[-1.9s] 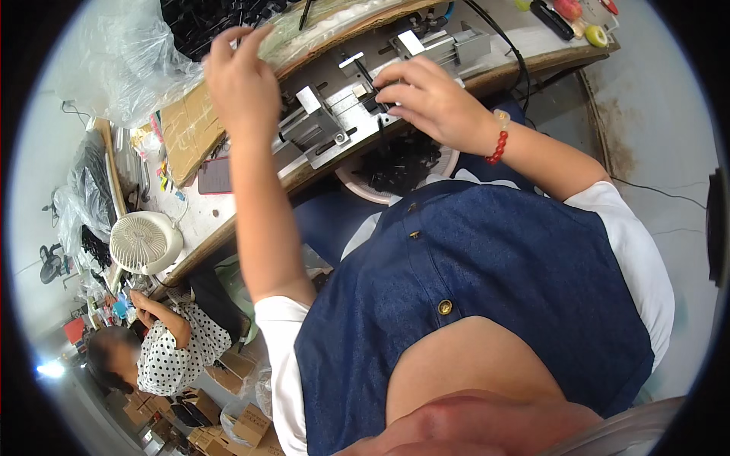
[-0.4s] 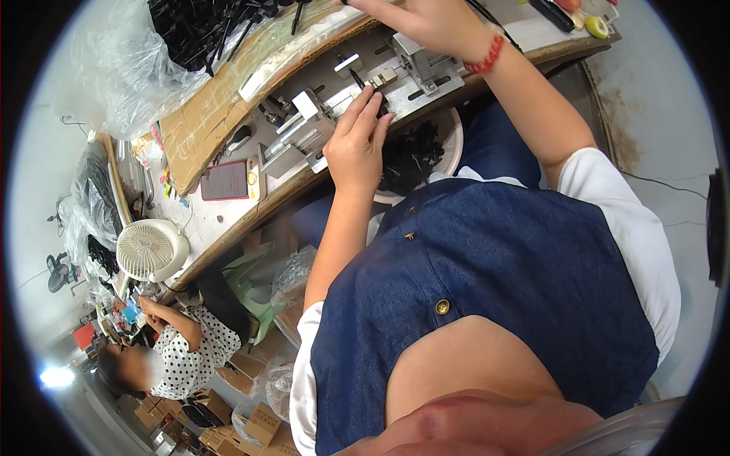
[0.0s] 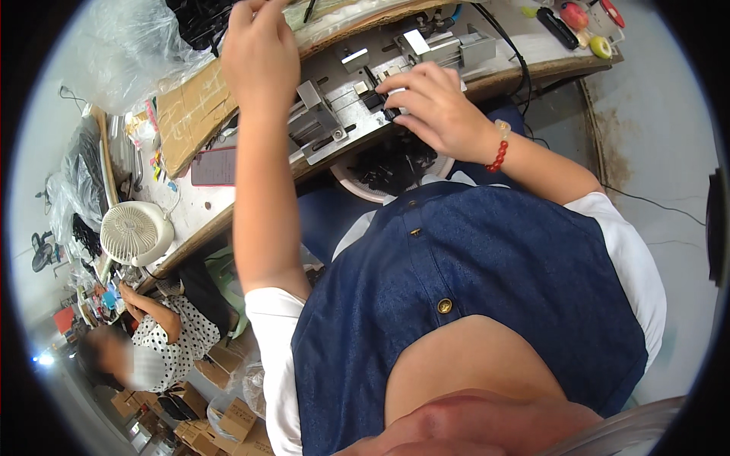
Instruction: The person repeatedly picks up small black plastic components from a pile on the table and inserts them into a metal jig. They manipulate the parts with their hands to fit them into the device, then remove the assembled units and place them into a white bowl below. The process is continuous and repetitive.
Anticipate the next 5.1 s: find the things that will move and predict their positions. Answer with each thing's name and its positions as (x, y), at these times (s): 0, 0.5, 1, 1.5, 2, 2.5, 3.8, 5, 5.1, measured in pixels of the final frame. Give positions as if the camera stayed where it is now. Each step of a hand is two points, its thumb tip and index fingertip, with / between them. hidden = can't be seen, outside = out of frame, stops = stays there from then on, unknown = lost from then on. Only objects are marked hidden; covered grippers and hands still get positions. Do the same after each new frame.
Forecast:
black plastic wand with cap: hidden outside (364, 92) (370, 85) hidden hidden hidden hidden hidden
black plastic wand with cap: hidden hidden hidden (389, 8) (367, 86) hidden hidden hidden hidden
black plastic wand with cap: hidden hidden hidden hidden hidden hidden (258, 61) (369, 82) (368, 82)
black plastic wand with cap: hidden hidden hidden hidden hidden hidden hidden outside (395, 24)
left hand: (283, 14)/outside outside (366, 111)/(365, 92) (381, 111)/(382, 89) outside outside (266, 69)/(256, 48) (389, 116)/(385, 93) (388, 115)/(384, 91)
right hand: (402, 119)/(392, 107) (388, 117)/(379, 104) outside (401, 24)/(391, 3) (396, 112)/(383, 105) outside (390, 116)/(381, 106) (399, 12)/(391, 5) (407, 47)/(396, 30)

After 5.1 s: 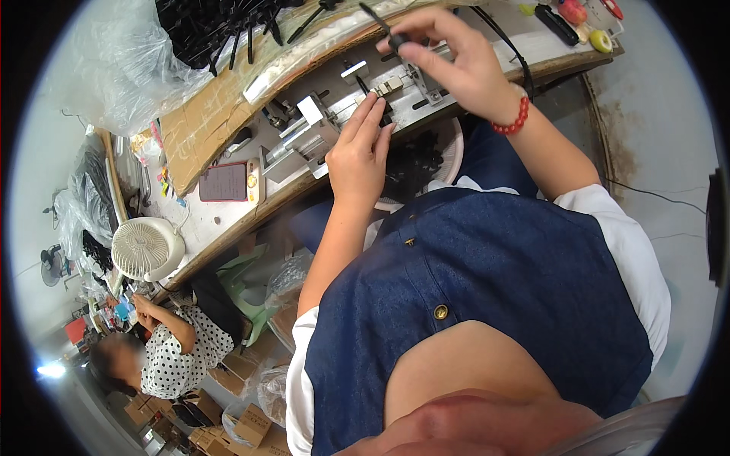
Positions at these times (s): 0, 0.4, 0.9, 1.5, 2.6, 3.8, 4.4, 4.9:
black plastic wand with cap: (391, 35) (375, 98) (367, 94) hidden hidden hidden hidden hidden
black plastic wand with cap: hidden hidden hidden hidden hidden hidden (283, 10) (268, 47)
left hand: (390, 126)/(385, 102) (326, 10)/(316, 1) (328, 1)/outside (291, 9)/outside (341, 117)/(333, 96) (294, 10)/(287, 3) (285, 15)/outside (280, 44)/(273, 34)
right hand: (404, 58)/(392, 41) (401, 131)/(393, 121) (391, 128)/(386, 116) outside (389, 67)/(383, 47) (397, 129)/(388, 120) outside outside

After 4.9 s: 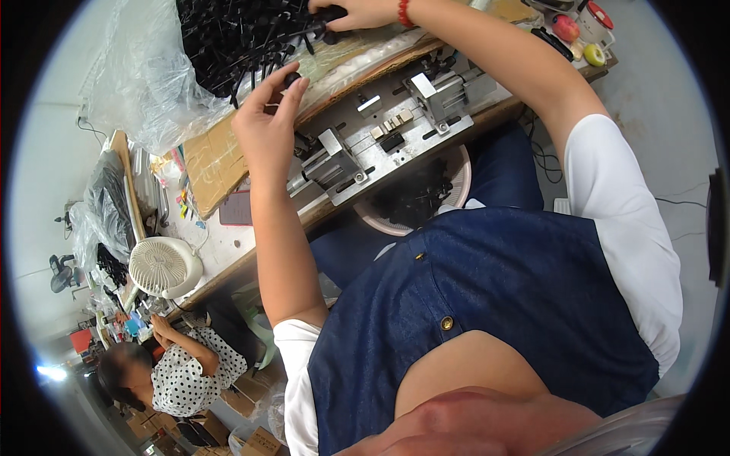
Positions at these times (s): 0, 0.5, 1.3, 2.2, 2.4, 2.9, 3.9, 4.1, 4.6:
black plastic wand with cap: (291, 80) (371, 145) (382, 125) hidden hidden hidden hidden hidden hidden
black plastic wand with cap: hidden hidden hidden (303, 64) (348, 105) (385, 130) hidden hidden hidden
black plastic wand with cap: hidden hidden hidden hidden hidden hidden (294, 51) (319, 80) (388, 129)
left hand: (302, 78)/(295, 68) (377, 155)/(365, 136) (403, 156)/(397, 133) (317, 63)/(299, 51) (363, 126)/(358, 111) (402, 156)/(400, 139) (304, 48)/(283, 52) (334, 91)/(323, 77) (405, 155)/(403, 140)
right hand: (334, 25)/(322, 14) (328, 16)/outside outside (339, 11)/outside outside (341, 18)/outside (407, 157)/(398, 148) (401, 60)/(398, 45) (412, 5)/outside

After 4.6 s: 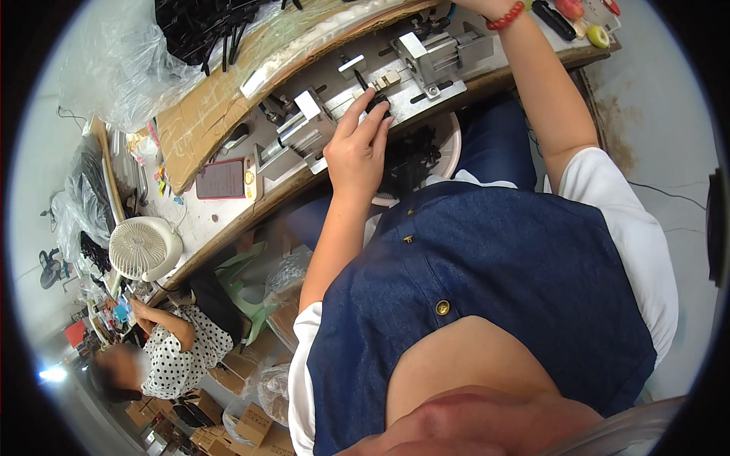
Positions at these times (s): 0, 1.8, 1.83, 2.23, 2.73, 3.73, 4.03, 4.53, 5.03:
black plastic wand with cap: hidden hidden hidden hidden (233, 7) (369, 92) (364, 92) hidden hidden
left hand: (386, 120)/(384, 103) (388, 119)/(386, 102) (388, 120)/(385, 101) (230, 56)/(241, 29) (241, 9)/outside (384, 121)/(380, 106) (386, 120)/(381, 97) (229, 36)/(215, 39) (228, 36)/(209, 48)
right hand: outside outside outside (392, 110)/(383, 97) (387, 118)/(378, 109) outside outside (393, 123)/(382, 113) (376, 108)/(370, 88)

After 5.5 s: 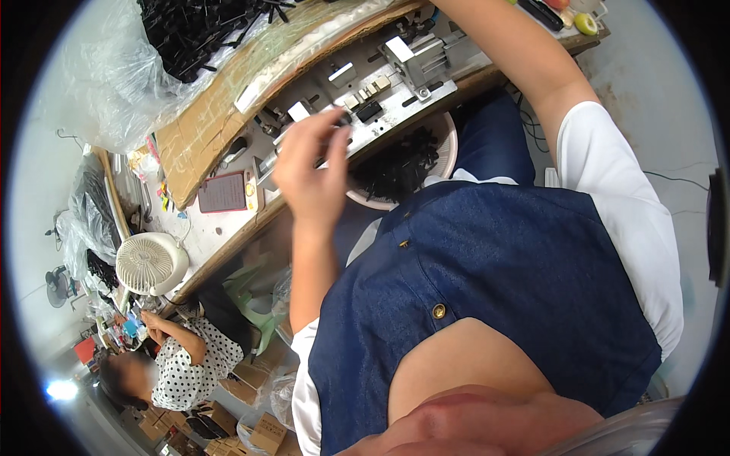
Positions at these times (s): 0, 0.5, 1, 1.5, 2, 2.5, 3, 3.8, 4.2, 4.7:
black plastic wand with cap: (341, 117) (361, 98) hidden hidden hidden hidden hidden hidden hidden hidden
black plastic wand with cap: hidden hidden hidden (225, 34) (345, 111) (362, 96) hidden hidden hidden hidden
black plastic wand with cap: hidden hidden hidden hidden hidden hidden hidden (255, 50) (366, 104) (360, 99)
left hand: (342, 125)/(334, 109) (378, 126)/(378, 107) (262, 77)/(270, 52) (223, 39)/(220, 33) (353, 118)/(340, 95) (384, 122)/(377, 106) (282, 47)/(278, 33) (270, 61)/(256, 48) (381, 128)/(377, 112) (382, 125)/(374, 105)
right hand: outside outside (390, 121)/(376, 109) (381, 122)/(370, 114) outside outside (390, 122)/(380, 109) (339, 49)/(335, 35) outside outside

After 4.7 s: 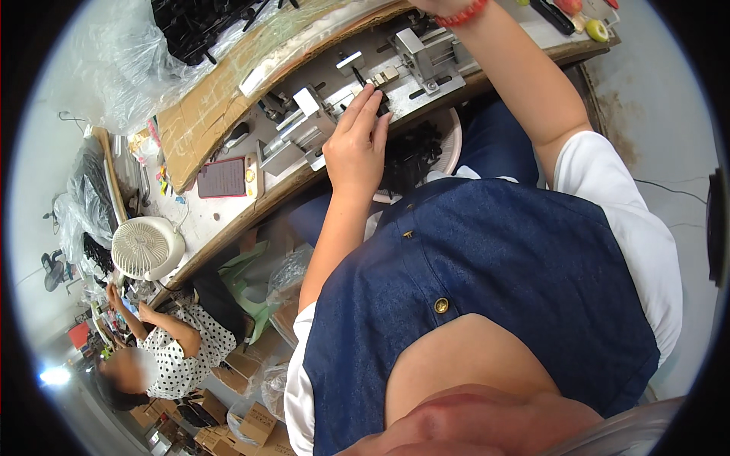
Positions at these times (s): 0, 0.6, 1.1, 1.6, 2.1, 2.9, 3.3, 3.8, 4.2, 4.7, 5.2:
black plastic wand with cap: hidden (245, 12) (251, 44) (371, 90) hidden hidden hidden hidden hidden hidden hidden
black plastic wand with cap: hidden hidden hidden hidden hidden (254, 43) (367, 94) (361, 85) hidden hidden hidden
black plastic wand with cap: hidden hidden hidden hidden hidden hidden hidden (342, 24) (372, 85) (366, 87) hidden
black plastic wand with cap: hidden hidden hidden hidden hidden hidden hidden hidden hidden (208, 42) (365, 91)
left hand: (387, 115)/(380, 95) (250, 10)/(240, 13) (259, 49)/(251, 38) (387, 116)/(386, 99) (273, 37)/(288, 10) (260, 31)/(251, 22) (388, 118)/(379, 103) (387, 113)/(377, 93) (232, 39)/(217, 36) (216, 35)/(201, 41) (371, 113)/(367, 94)
right hand: outside (398, 116)/(385, 109) (379, 16)/(370, 3) outside (402, 94)/(391, 81) (354, 23)/(352, 6) outside (360, 36)/(354, 21) (398, 116)/(388, 105) (388, 112)/(380, 99) outside

